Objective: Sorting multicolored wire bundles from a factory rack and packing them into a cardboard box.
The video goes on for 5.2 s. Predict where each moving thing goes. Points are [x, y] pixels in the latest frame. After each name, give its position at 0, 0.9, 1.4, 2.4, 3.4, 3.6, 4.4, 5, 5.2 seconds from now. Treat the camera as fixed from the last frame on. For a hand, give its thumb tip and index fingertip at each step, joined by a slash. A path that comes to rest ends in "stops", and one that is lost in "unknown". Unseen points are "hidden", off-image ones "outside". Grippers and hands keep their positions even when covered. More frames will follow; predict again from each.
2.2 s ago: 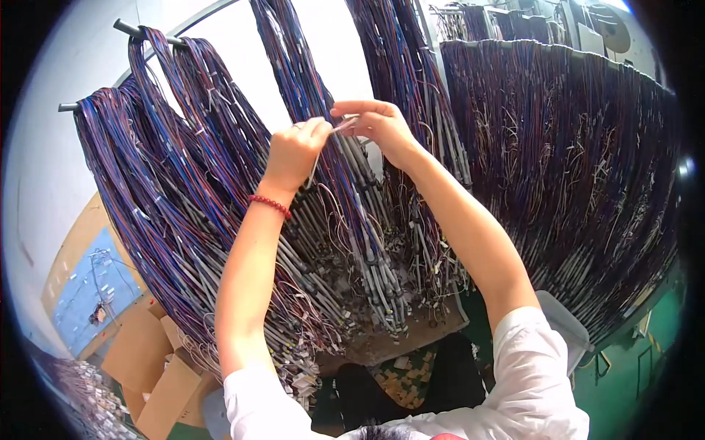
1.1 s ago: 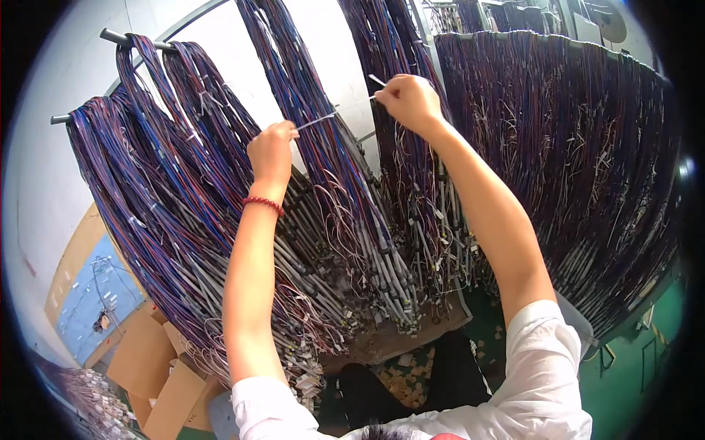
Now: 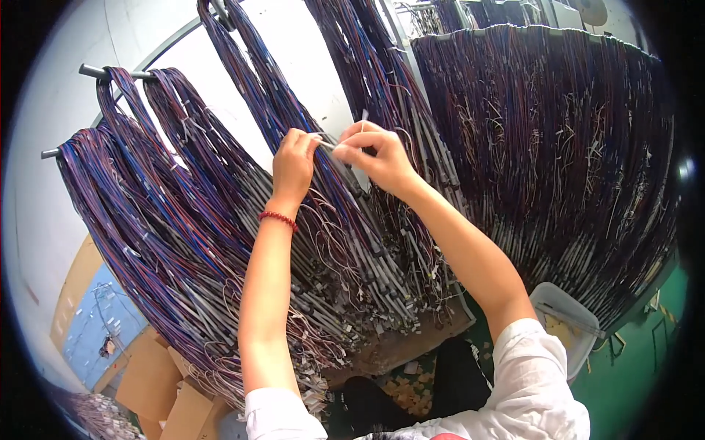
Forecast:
white tie strip: [325, 143] [322, 143] [323, 145] [298, 133] [298, 134] [300, 133] [294, 139] [310, 139] [310, 134]
left hand: [319, 141]/[316, 136] [311, 143]/[312, 138] [310, 142]/[310, 141] [295, 135]/[293, 125] [303, 129]/[303, 126] [307, 125]/[306, 124] [306, 131]/[306, 128] [294, 147]/[305, 142] [309, 140]/[320, 141]
right hand: [342, 152]/[341, 148] [339, 147]/[340, 146] [337, 165]/[339, 163] [308, 139]/[309, 136] [313, 128]/[309, 118] [316, 128]/[311, 124] [318, 124]/[320, 122] [346, 150]/[351, 135] [329, 221]/[336, 185]

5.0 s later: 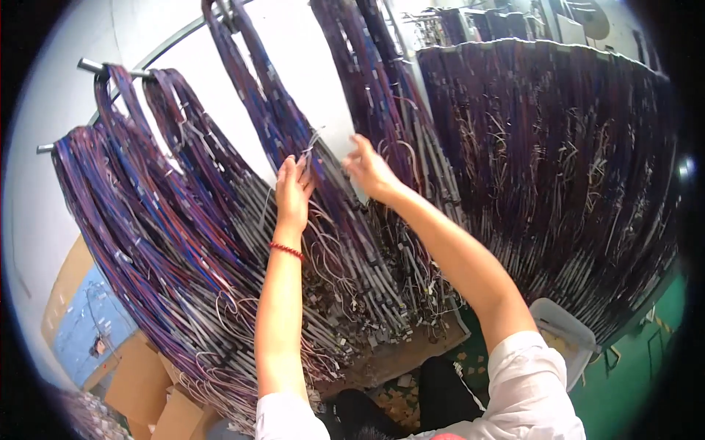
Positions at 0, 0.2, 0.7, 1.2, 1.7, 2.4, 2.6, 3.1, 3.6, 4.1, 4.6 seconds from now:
blue-red-purple wire bundle: [323, 185] [323, 195] [349, 188] [323, 180] [295, 154] stops
thick blue-red wire bundle with white ties: [388, 115] [388, 115] [388, 115] [389, 95] [399, 110] [397, 106] [390, 102] [397, 92] [402, 108] [386, 116] [346, 86]
left hand: [292, 158]/[303, 153] [307, 151]/[319, 153] [337, 132]/[341, 141] [339, 166]/[333, 165] [381, 122]/[361, 117] [374, 149]/[372, 130] [290, 132]/[268, 122] [196, 198]/[171, 198] [255, 161]/[212, 151] [277, 144]/[253, 136] [397, 89]/[400, 94]
right hand: [345, 163]/[350, 147] [325, 235]/[333, 198] [399, 203]/[399, 190] [395, 101]/[409, 84] [401, 139]/[396, 111] [421, 139]/[417, 123] [419, 137]/[415, 129] [424, 146]/[427, 147] [414, 146]/[418, 148] [409, 150]/[409, 139] [422, 138]/[419, 134]

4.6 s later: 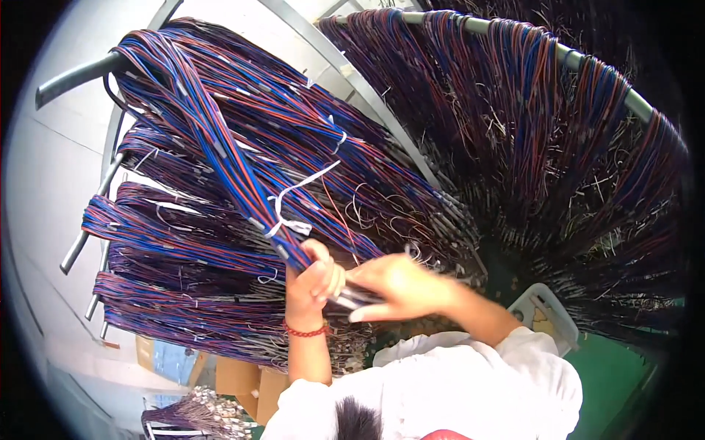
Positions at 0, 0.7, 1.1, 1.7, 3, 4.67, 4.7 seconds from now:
thick blue-red wire bundle with white ties: [275, 225] [305, 206] [276, 221] [253, 234] [232, 265] [280, 233] [281, 234]
left hand: [322, 264]/[328, 261] [334, 248]/[325, 213] [311, 251]/[317, 241] [291, 257]/[292, 250] [287, 296]/[293, 278] [341, 240]/[354, 208] [343, 239]/[354, 207]
right hand: [361, 301]/[363, 279] [368, 223]/[365, 190] [367, 230]/[357, 214] [391, 142]/[386, 127] [352, 170]/[349, 159] [306, 237]/[305, 218] [304, 240]/[304, 224]

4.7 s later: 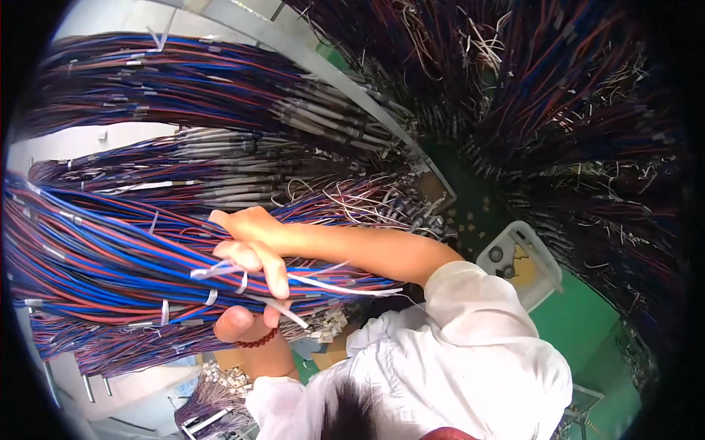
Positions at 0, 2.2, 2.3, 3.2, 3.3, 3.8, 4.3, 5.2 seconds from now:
thick blue-red wire bundle with white ties: [187, 271] [304, 324] stops
slim blue-red wire bundle with white leads: hidden [240, 349] [240, 349] [215, 339] [215, 338] [208, 318] [239, 316] [274, 325]
left hand: [241, 320]/[243, 254] [382, 313]/[378, 304] [348, 319]/[342, 311] [215, 320]/[222, 315] [216, 318]/[223, 315] [215, 305]/[227, 303] [255, 304]/[268, 305] [288, 326]/[283, 313]
right hand: [224, 247]/[220, 224] [414, 288]/[415, 284] [430, 278]/[429, 271] [368, 284]/[368, 281] [308, 278]/[306, 275] [162, 288]/[174, 273] [181, 287]/[176, 270] [318, 313]/[315, 309]

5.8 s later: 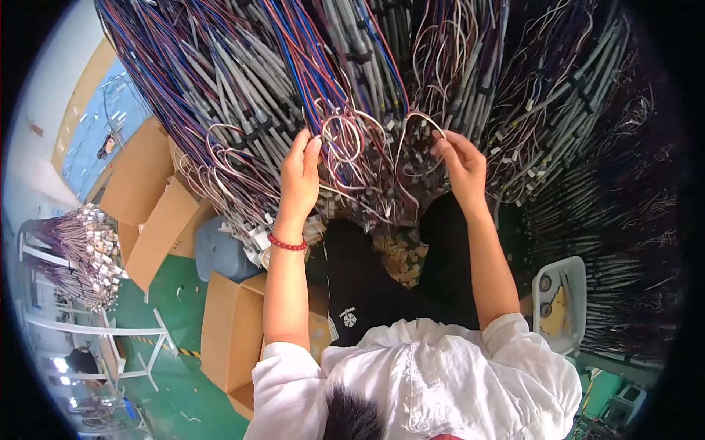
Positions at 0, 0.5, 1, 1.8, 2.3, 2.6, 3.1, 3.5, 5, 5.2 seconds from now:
slim blue-red wire bundle with white leads: [325, 99] [316, 90] [316, 90] [299, 85] [320, 81] stops
small bunch of white-ended wires: hidden [290, 167] [259, 203] [168, 256] [242, 201] [269, 194] [283, 207] [304, 220] [232, 256] [271, 254]
left hand: [317, 142]/[319, 131] [280, 171]/[301, 167] [254, 219]/[273, 220] [165, 276]/[182, 280] [236, 214]/[255, 221] [272, 210]/[291, 217] [288, 219]/[309, 223] [309, 232]/[329, 231] [238, 266]/[258, 274] [271, 265]/[287, 265]
right hand: [444, 144]/[437, 137] [464, 151]/[449, 156] [407, 173]/[395, 174] [359, 104]/[348, 118] [433, 173]/[418, 167] [477, 212]/[473, 227] [448, 258]/[444, 265] [337, 311]/[326, 314] [354, 278]/[350, 272] [299, 313]/[303, 301]

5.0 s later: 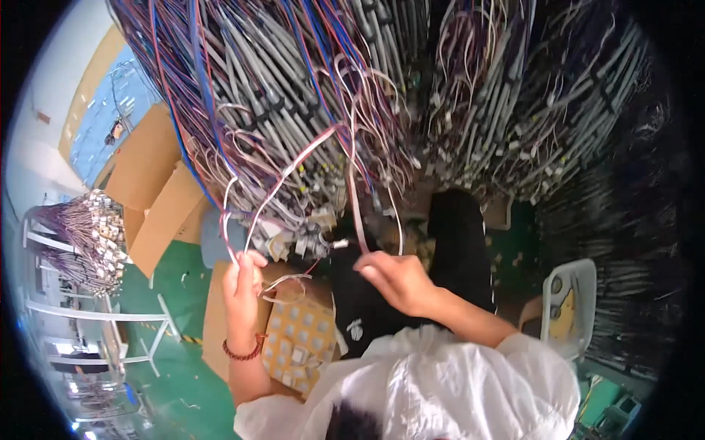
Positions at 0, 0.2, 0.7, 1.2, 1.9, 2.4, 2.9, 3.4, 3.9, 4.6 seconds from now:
small bunch of white-ended wires: [238, 240] [281, 239] [239, 241] [162, 244] [248, 253] [201, 262] [148, 248] [157, 255] [168, 238] [157, 272]
left hand: [245, 251]/[266, 260] [280, 252]/[298, 252] [231, 264]/[252, 269] [151, 266]/[168, 274] [261, 289]/[261, 274] [198, 291]/[212, 295] [145, 272]/[158, 277] [155, 282]/[168, 287] [168, 257]/[181, 262] [155, 302]/[168, 314]
right hand: [370, 270]/[366, 263] [308, 305]/[313, 292] [331, 141]/[332, 142] [379, 207]/[378, 206] [286, 333]/[287, 321] [302, 120]/[297, 133] [491, 162]/[476, 155] [294, 141]/[300, 130] [418, 212]/[395, 224] [356, 235]/[355, 232]

